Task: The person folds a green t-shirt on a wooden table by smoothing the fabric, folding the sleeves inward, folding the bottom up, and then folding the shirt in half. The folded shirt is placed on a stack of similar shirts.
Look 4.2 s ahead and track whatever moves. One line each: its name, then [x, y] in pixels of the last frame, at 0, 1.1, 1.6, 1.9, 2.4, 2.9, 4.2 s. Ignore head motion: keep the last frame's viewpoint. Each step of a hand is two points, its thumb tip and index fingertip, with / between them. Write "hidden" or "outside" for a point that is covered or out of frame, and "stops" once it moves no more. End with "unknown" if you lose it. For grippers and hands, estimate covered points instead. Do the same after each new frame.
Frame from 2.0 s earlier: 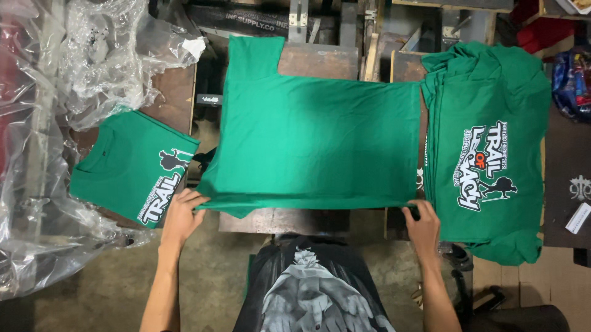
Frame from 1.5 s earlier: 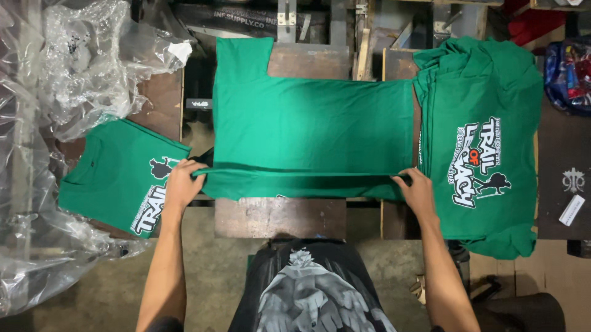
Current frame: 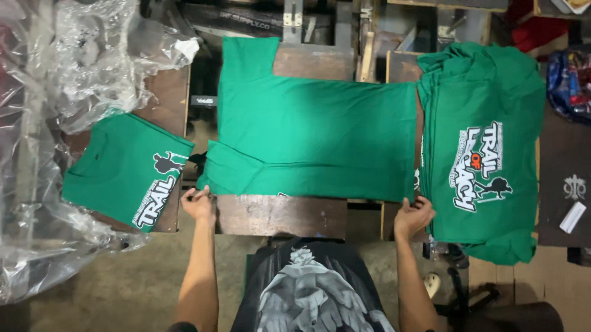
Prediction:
left hand: [208, 183]/[191, 187] [214, 156]/[207, 155] [200, 143]/[199, 146] [221, 118]/[215, 119] [218, 112]/[213, 113] [201, 145]/[195, 140] [224, 155]/[206, 142]
right hand: [404, 198]/[420, 196] [236, 191]/[232, 176] [239, 146]/[235, 142] [254, 139]/[249, 124] [260, 124]/[260, 117] [249, 166]/[246, 156] [238, 178]/[246, 151]

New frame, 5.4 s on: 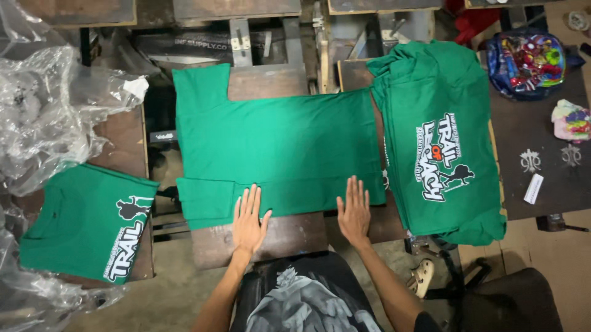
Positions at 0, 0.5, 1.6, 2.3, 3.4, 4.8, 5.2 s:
green t-shirt: [280, 157] [280, 157] [282, 161] [286, 167] [280, 177] [290, 178] [283, 173]
left hand: [272, 212]/[260, 188] [274, 210]/[263, 187] [220, 111]/[225, 99] [220, 118]/[219, 111] [200, 156]/[196, 147] [174, 141]/[183, 135] [162, 147]/[165, 146]
right hand: [338, 197]/[348, 178] [352, 192]/[370, 174] [327, 108]/[325, 90] [340, 113]/[346, 106] [351, 147]/[358, 137] [202, 142]/[198, 136] [192, 141]/[192, 137]

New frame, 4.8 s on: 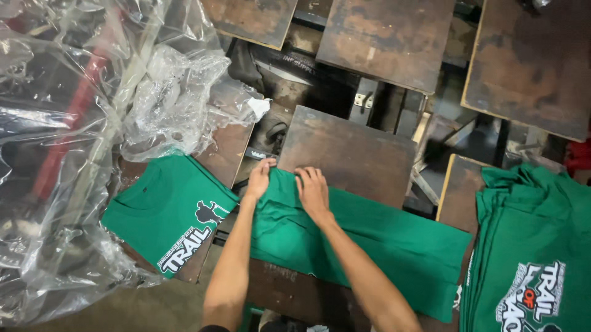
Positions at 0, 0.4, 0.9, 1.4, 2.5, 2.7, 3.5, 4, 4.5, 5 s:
left hand: [267, 162]/[276, 159] [256, 165]/[259, 165] [261, 162]/[257, 156] [253, 234]/[255, 219] [259, 199]/[256, 202] [257, 198]/[259, 203] [248, 205]/[240, 202] [246, 257]/[257, 228] [247, 240]/[257, 233] [245, 228]/[253, 223]
right hand: [296, 178]/[294, 171] [288, 173]/[288, 169] [278, 202]/[276, 195] [274, 234]/[270, 226] [287, 257]/[280, 246] [288, 257]/[280, 247] [276, 257]/[277, 249] [276, 249]/[274, 242] [283, 240]/[278, 233] [296, 243]/[291, 231]

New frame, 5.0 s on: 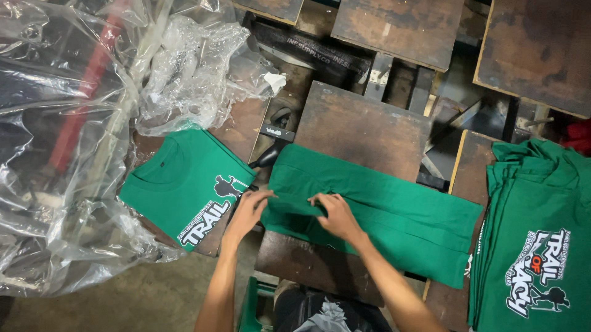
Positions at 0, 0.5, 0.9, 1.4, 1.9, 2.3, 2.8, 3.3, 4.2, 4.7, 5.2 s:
left hand: [267, 201]/[275, 197] [276, 172]/[274, 168] [277, 175]/[269, 158] [279, 167]/[268, 151] [300, 182]/[294, 163] [302, 198]/[299, 178] [341, 222]/[342, 200] [437, 294]/[453, 290] [464, 291]/[464, 286] [455, 281]/[458, 262] [454, 281]/[464, 256]
right hand: [317, 216]/[312, 204] [324, 183]/[328, 172] [325, 181]/[332, 167] [325, 181]/[329, 170] [307, 195]/[315, 175] [311, 216]/[318, 196] [363, 246]/[373, 225] [478, 224]/[478, 216] [483, 214]/[487, 206] [487, 208]/[474, 207] [472, 211]/[469, 210]

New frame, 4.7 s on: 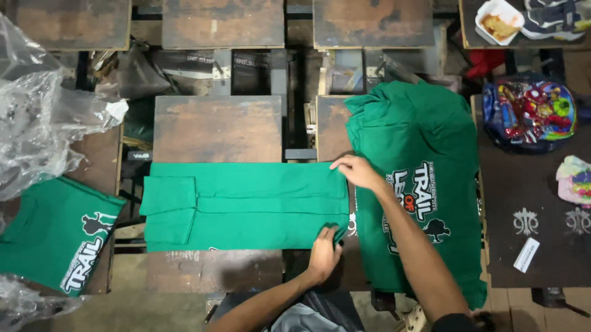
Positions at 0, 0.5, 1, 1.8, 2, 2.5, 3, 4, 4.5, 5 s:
green t-shirt: [248, 206] [235, 205] [218, 207] [211, 206] [212, 206] [210, 207] [216, 206] [213, 206] [206, 206] [218, 206]
left hand: [337, 244]/[338, 225] [317, 247]/[323, 219] [267, 234]/[259, 222] [246, 227]/[245, 225] [248, 224]/[244, 224] [258, 184]/[240, 170] [257, 190]/[254, 192] [259, 195]/[250, 198] [256, 206]/[254, 191] [272, 211]/[262, 190]
right hand: [339, 166]/[330, 168] [306, 176]/[300, 176] [254, 177]/[253, 172] [246, 172]/[237, 166] [248, 173]/[240, 155] [244, 168]/[237, 154] [246, 173]/[242, 160] [244, 165]/[237, 159] [263, 163]/[253, 159] [284, 164]/[288, 158]

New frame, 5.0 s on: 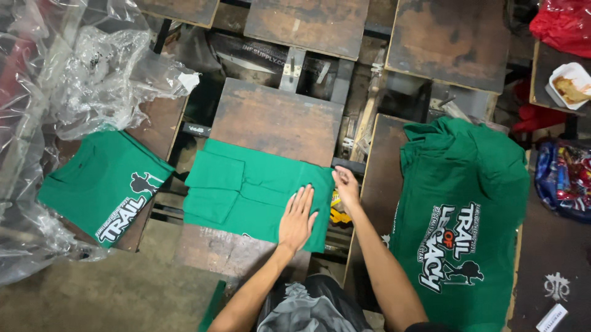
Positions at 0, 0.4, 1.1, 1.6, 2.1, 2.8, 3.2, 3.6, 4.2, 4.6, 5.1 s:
green t-shirt: [260, 195] [261, 196] [264, 195] [262, 196] [262, 198] [265, 205] [275, 207] [247, 210] [221, 199] [223, 199] [228, 198]
left hand: [318, 212]/[313, 189] [313, 173]/[317, 160] [310, 168]/[309, 165] [326, 267]/[335, 254] [330, 260]/[331, 257] [338, 260]/[338, 262] [353, 270]/[355, 266] [308, 264]/[305, 255] [193, 228]/[193, 226] [192, 223]/[189, 224] [194, 219]/[178, 215]
right hand: [331, 170]/[335, 165] [336, 173]/[339, 171] [340, 173]/[341, 174] [338, 175]/[342, 168] [339, 174]/[339, 170] [357, 178]/[348, 175] [374, 186]/[366, 184] [349, 174]/[329, 167] [207, 155]/[205, 150] [198, 153]/[196, 149] [213, 154]/[201, 146]

